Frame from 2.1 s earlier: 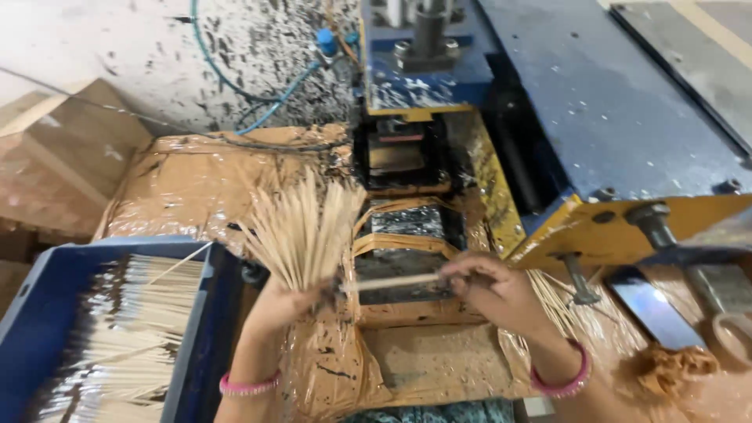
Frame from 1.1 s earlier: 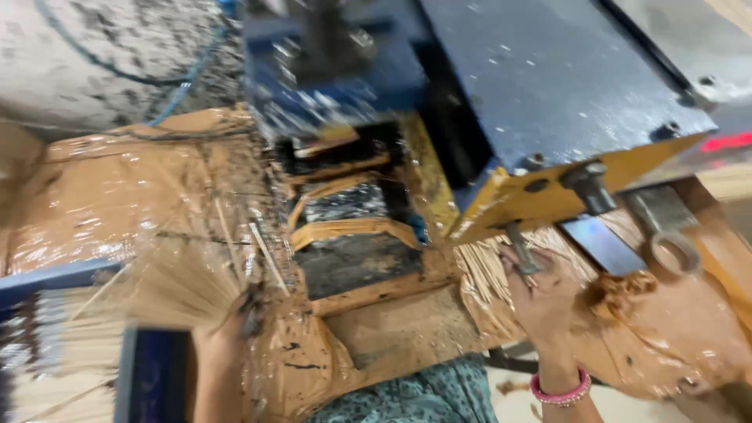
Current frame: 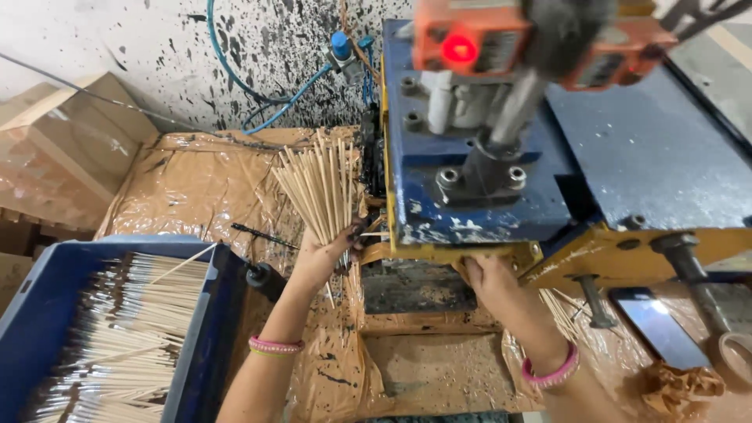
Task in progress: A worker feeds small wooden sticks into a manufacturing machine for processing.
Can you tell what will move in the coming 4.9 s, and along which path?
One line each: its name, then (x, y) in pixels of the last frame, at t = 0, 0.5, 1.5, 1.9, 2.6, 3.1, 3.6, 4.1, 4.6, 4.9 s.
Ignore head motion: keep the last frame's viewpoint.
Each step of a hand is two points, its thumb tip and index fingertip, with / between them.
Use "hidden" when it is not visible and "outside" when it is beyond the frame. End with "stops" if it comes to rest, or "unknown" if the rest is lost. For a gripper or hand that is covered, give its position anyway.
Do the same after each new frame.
bundle of wooden sticks: (321, 196) (263, 346) (324, 192) (263, 263) (310, 187) (326, 180) (263, 298) (391, 318) (328, 182) (314, 217)
wooden stick: hidden hidden hidden hidden hidden hidden hidden (434, 323) (408, 227) (431, 247)
left hand: (350, 231)/(356, 223) (294, 366)/(291, 351) (358, 226)/(363, 217) (304, 285)/(304, 277) (338, 229)/(339, 222) (355, 224)/(357, 213) (308, 317)/(312, 309) (370, 338)/(377, 318) (358, 220)/(362, 211) (346, 255)/(349, 241)
right hand: (472, 261)/(466, 256) (566, 355)/(572, 357) (476, 258)/(469, 249) (555, 293)/(555, 276) (462, 248)/(444, 237) (478, 251)/(464, 227) (582, 337)/(580, 323) (479, 328)/(474, 306) (483, 252)/(477, 248) (505, 267)/(493, 250)

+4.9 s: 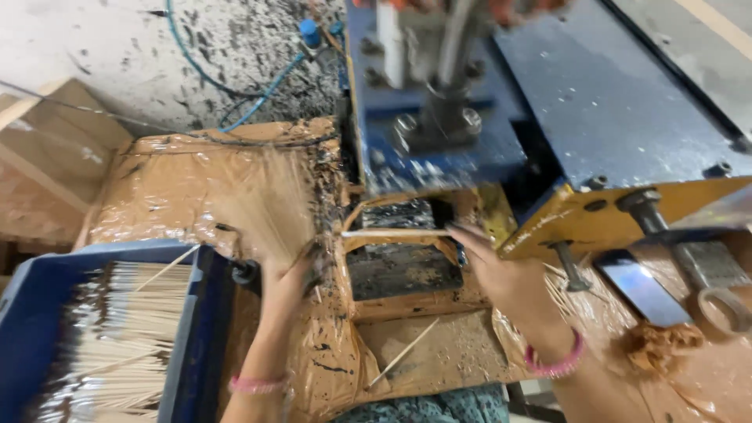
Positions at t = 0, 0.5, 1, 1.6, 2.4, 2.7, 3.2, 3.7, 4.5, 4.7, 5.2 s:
bundle of wooden sticks: (273, 217) (369, 306) (281, 178) (286, 319) (225, 207) (279, 322) (245, 267) (285, 174) (258, 221) (208, 302) (274, 207)
wooden stick: hidden (408, 315) (371, 208) hidden hidden hidden hidden hidden hidden hidden hidden
wooden stick: hidden hidden hidden hidden (356, 246) (387, 268) (382, 265) (378, 205) (397, 234) hidden hidden
left hand: (312, 253)/(314, 237) (341, 336)/(338, 314) (318, 213)/(320, 203) (303, 329)/(304, 318) (278, 236)/(277, 232) (296, 335)/(294, 325) (307, 270)/(303, 259) (325, 208)/(329, 195) (302, 253)/(306, 255) (276, 313)/(280, 310) (316, 245)/(315, 230)
right hand: (473, 245)/(460, 229) (460, 306)/(448, 289) (439, 214)/(422, 198) (538, 288)/(538, 274) (431, 242)/(415, 232) (462, 272)/(452, 257) (454, 262)/(438, 253) (445, 215)/(426, 188) (495, 257)/(480, 236) (552, 296)/(557, 278) (451, 245)/(434, 231)

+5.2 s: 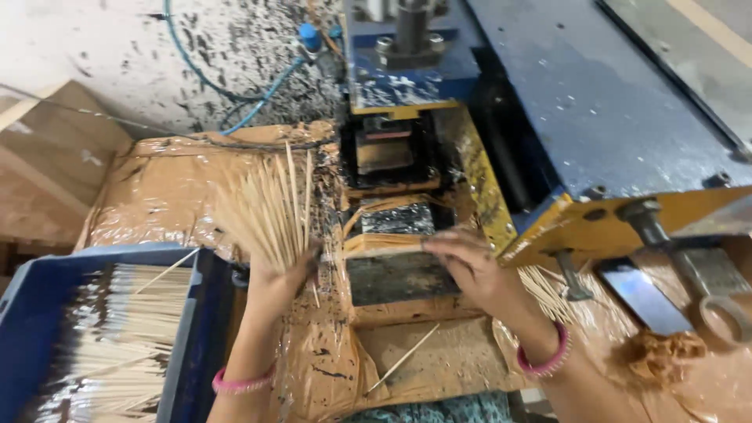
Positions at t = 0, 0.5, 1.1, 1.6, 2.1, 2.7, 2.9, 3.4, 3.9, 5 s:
bundle of wooden sticks: (270, 217) (279, 186) (247, 313) (257, 187) (285, 183) (329, 326) (286, 254) (290, 186) (243, 252) (271, 196)
wooden stick: (382, 250) (375, 220) hidden hidden hidden hidden hidden hidden hidden hidden
wooden stick: hidden hidden hidden hidden hidden (394, 320) (380, 280) (378, 218) (415, 238) hidden
left hand: (310, 257)/(310, 242) (320, 220)/(324, 211) (298, 336)/(297, 322) (297, 223)/(302, 221) (326, 219)/(329, 213) (317, 356)/(324, 338) (319, 292)/(319, 279) (327, 218)/(332, 213) (291, 273)/(294, 270) (313, 229)/(318, 219)
right hand: (446, 261)/(429, 246) (442, 233)/(434, 223) (526, 318)/(527, 304) (422, 224)/(400, 212) (445, 237)/(433, 219) (484, 322)/(466, 306) (437, 279)/(426, 267) (445, 234)/(425, 211) (490, 266)/(481, 250) (438, 246)/(430, 239)

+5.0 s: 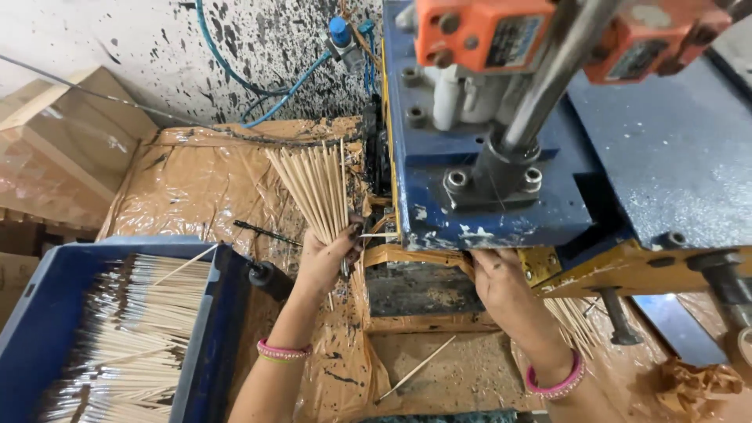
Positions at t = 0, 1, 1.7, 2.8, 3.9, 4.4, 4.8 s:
bundle of wooden sticks: (315, 194) (361, 302) (325, 185) (321, 178) (408, 339) (333, 183) (323, 190)
wooden stick: hidden (429, 310) (416, 228) hidden hidden hidden hidden
wooden stick: hidden hidden hidden hidden (462, 338) (417, 221) (413, 223)
left hand: (353, 231)/(359, 221) (367, 330)/(373, 313) (364, 219)/(369, 213) (359, 215)/(364, 209) (374, 351)/(379, 335) (363, 220)/(371, 210) (358, 231)/(364, 226)
right hand: (480, 262)/(471, 253) (488, 316)/(476, 302) (485, 247)/(481, 234) (481, 240)/(459, 212) (485, 340)/(478, 310) (479, 240)/(464, 212) (489, 245)/(486, 240)

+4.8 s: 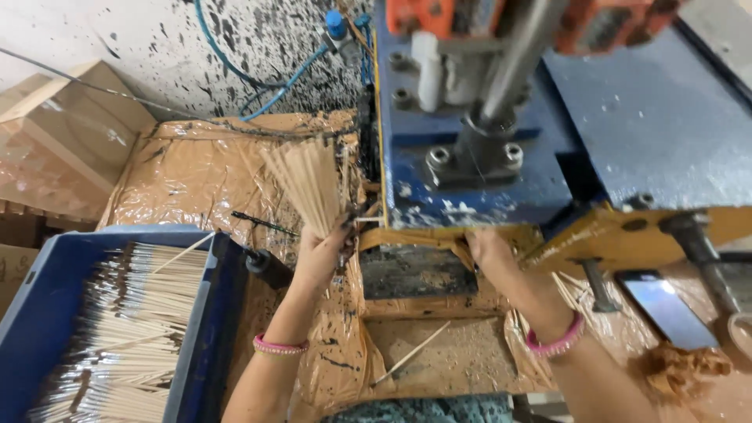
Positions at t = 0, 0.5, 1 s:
bundle of wooden sticks: (310, 188) (262, 362) (292, 183)
left hand: (346, 228)/(352, 224) (315, 364)/(322, 351) (331, 218)/(337, 211)
right hand: (477, 240)/(475, 235) (530, 332)/(528, 318) (463, 236)/(440, 221)

